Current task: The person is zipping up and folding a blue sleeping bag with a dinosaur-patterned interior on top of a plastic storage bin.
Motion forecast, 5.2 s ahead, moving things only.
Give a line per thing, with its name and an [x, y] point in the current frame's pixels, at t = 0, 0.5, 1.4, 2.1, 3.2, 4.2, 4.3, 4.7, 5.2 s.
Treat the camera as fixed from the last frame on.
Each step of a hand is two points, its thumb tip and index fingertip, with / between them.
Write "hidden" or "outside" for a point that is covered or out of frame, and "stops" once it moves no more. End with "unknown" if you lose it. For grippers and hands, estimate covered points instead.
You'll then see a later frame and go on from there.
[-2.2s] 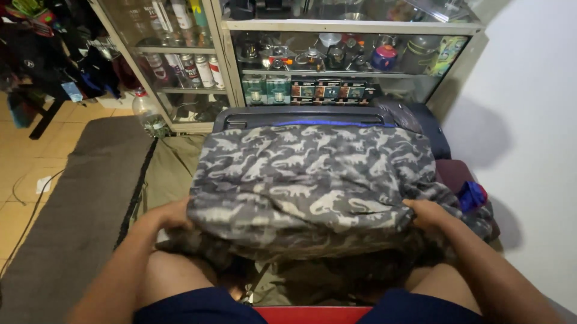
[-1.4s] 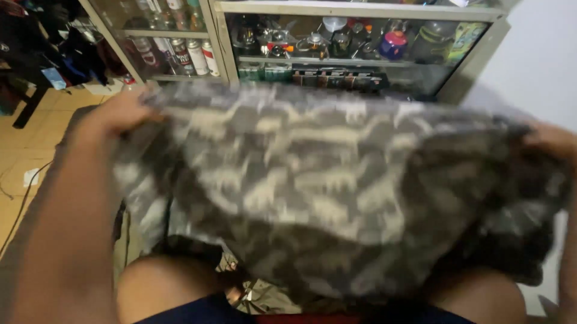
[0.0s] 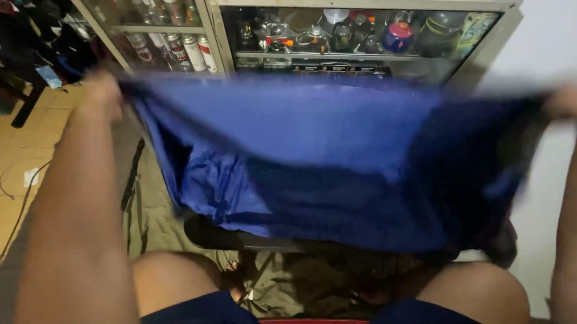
blue and gray dinosaur-patterned sleeping bag: [329, 157] [324, 133] [324, 149] [330, 138] [326, 141] [325, 147] stops
left hand: [120, 112]/[113, 90] [98, 152]/[103, 119] [231, 201]/[228, 185] [211, 180]/[211, 169] [135, 177]/[138, 162] [186, 197]/[191, 188] [200, 202]/[204, 189] [207, 176]/[205, 179] [216, 178]/[209, 179]
right hand: [540, 183]/[534, 190] [553, 169]/[546, 155] [381, 205]/[382, 198] [469, 187]/[462, 172] [490, 180]/[498, 171] [416, 209]/[416, 194] [399, 220]/[398, 202] [387, 228]/[379, 209] [376, 219]/[373, 213]

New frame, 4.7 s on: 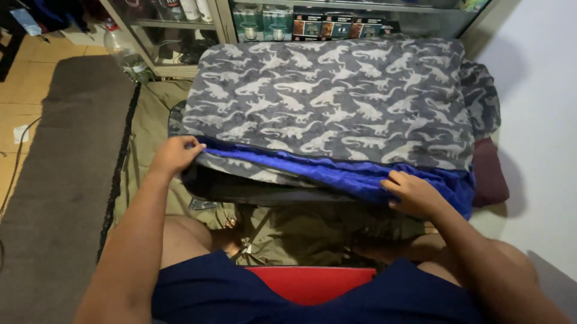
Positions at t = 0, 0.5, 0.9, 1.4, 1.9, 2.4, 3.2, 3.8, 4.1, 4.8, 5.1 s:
blue and gray dinosaur-patterned sleeping bag: [332, 115] [335, 116] [330, 105] [327, 113] [327, 111] [331, 103] [344, 115] [335, 21] [356, 43] [339, 124] [331, 124]
left hand: [204, 145]/[202, 148] [213, 148]/[206, 148] [210, 143]/[203, 146] [209, 148]/[207, 149] [208, 141]/[204, 138] [186, 114]/[184, 110] [228, 180]/[224, 162] outside [144, 105]/[151, 89] [197, 180]/[197, 159] [215, 173]/[220, 163]
right hand: [391, 205]/[384, 185] [379, 195]/[377, 189] [489, 164]/[491, 142] [456, 176]/[455, 176] [446, 173]/[451, 165] [455, 164]/[451, 149] [534, 171]/[536, 154] outside outside [474, 199]/[476, 181] [488, 182]/[488, 170]

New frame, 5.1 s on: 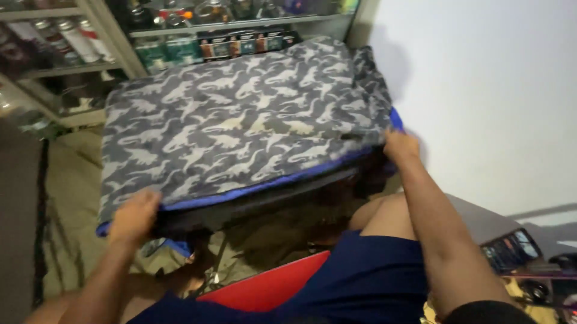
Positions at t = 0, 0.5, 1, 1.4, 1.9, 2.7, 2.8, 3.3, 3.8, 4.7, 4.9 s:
blue and gray dinosaur-patterned sleeping bag: [251, 131] [235, 131] [245, 127] [243, 127] [247, 126] [243, 124] [244, 126] [245, 118] [244, 125] stops
left hand: [149, 207]/[153, 196] [73, 223]/[71, 208] [145, 215]/[137, 197] [127, 214]/[126, 210] [142, 202]/[148, 187] [118, 211]/[109, 190] [141, 214]/[133, 179] [126, 201]/[133, 182] [130, 209]/[135, 188] [101, 207]/[96, 194] [101, 206]/[95, 196]
right hand: [390, 145]/[389, 136] [348, 167]/[345, 154] [385, 137]/[371, 131] [378, 152]/[379, 150] [362, 139]/[362, 136] [350, 139]/[350, 146] [350, 146]/[356, 150] [362, 135]/[363, 125] [339, 149]/[349, 143] [364, 171]/[368, 172] [363, 176]/[363, 170]

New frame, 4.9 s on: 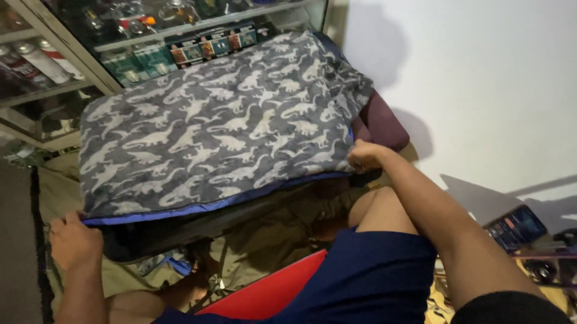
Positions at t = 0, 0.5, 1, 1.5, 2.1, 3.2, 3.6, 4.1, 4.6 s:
blue and gray dinosaur-patterned sleeping bag: [224, 128] [236, 128] [229, 59] [244, 129] [247, 123] [244, 124] [236, 124] [235, 128] [247, 124]
left hand: [85, 230]/[78, 221] [124, 238]/[125, 221] [43, 187]/[40, 179] [144, 242]/[145, 221] [155, 228]/[152, 229] [106, 244]/[107, 230] [90, 254]/[106, 231] [55, 239]/[54, 230] [99, 242]/[105, 234]
right hand: [356, 167]/[355, 161] [397, 124]/[388, 118] [430, 5]/[443, 4] [399, 117]/[409, 113] [323, 171]/[316, 160] [332, 155]/[334, 149] [334, 148]/[330, 140] [338, 145]/[338, 136] [336, 151]/[335, 145]

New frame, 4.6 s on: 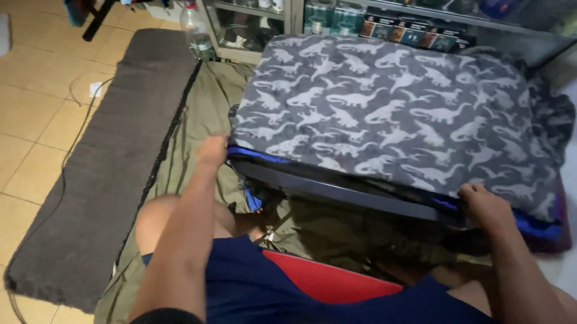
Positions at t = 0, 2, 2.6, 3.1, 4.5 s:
blue and gray dinosaur-patterned sleeping bag: [397, 124] [383, 116] [356, 125] [343, 110] [361, 115]
left hand: [222, 146]/[227, 142] [216, 139]/[218, 137] [210, 132]/[201, 126] [193, 154]/[192, 155] [191, 69]/[177, 42]

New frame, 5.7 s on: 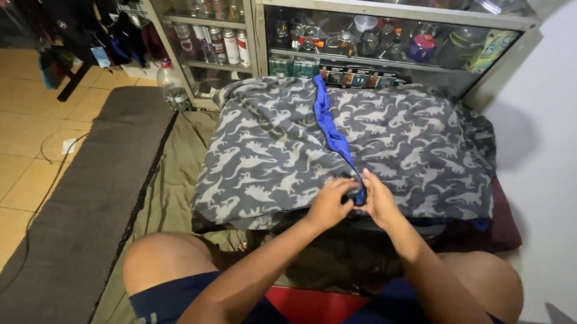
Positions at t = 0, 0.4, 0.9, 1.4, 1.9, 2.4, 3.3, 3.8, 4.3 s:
blue and gray dinosaur-patterned sleeping bag: [347, 151] [347, 150] [344, 151] [332, 152] [333, 150] [341, 148] [341, 150] [378, 115] [345, 144]
left hand: [350, 199]/[357, 184] [264, 181]/[269, 171] [228, 199]/[221, 202] [188, 189]/[189, 176] [208, 197]/[198, 194] [224, 200]/[210, 193] [180, 203]/[180, 196] [252, 191]/[251, 175] [182, 177]/[185, 158]
right hand: [359, 176]/[354, 179] [356, 148]/[355, 129] [356, 117]/[355, 112] [359, 100]/[354, 96] [368, 107]/[364, 99] [408, 133]/[413, 122] [348, 157]/[335, 154] [538, 129]/[535, 116] [442, 196]/[444, 183]

